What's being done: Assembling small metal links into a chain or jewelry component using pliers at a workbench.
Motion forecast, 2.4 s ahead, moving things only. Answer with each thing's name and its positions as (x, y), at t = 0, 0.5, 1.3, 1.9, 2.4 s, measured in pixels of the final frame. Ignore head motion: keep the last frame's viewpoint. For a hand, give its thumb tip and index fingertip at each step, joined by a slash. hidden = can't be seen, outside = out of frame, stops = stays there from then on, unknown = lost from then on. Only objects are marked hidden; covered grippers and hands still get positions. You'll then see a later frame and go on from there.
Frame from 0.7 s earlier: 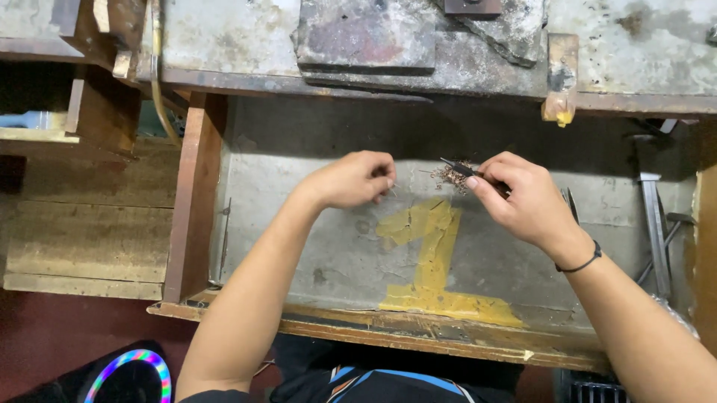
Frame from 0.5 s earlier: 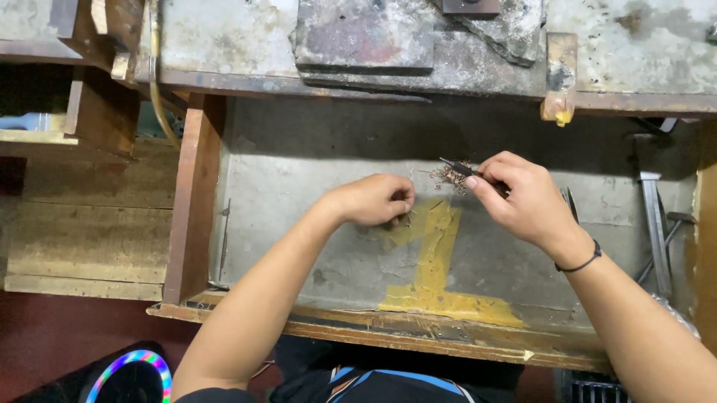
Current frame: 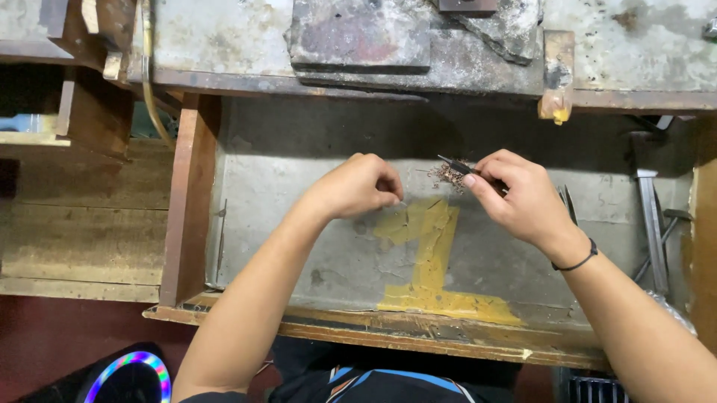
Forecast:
small thin metal wire link: hidden hidden (420, 152) (433, 159) (432, 169)
left hand: (395, 202)/(398, 201) (391, 216)/(393, 215) (416, 157)/(420, 141) (432, 164)/(437, 142) (440, 179)/(438, 145)

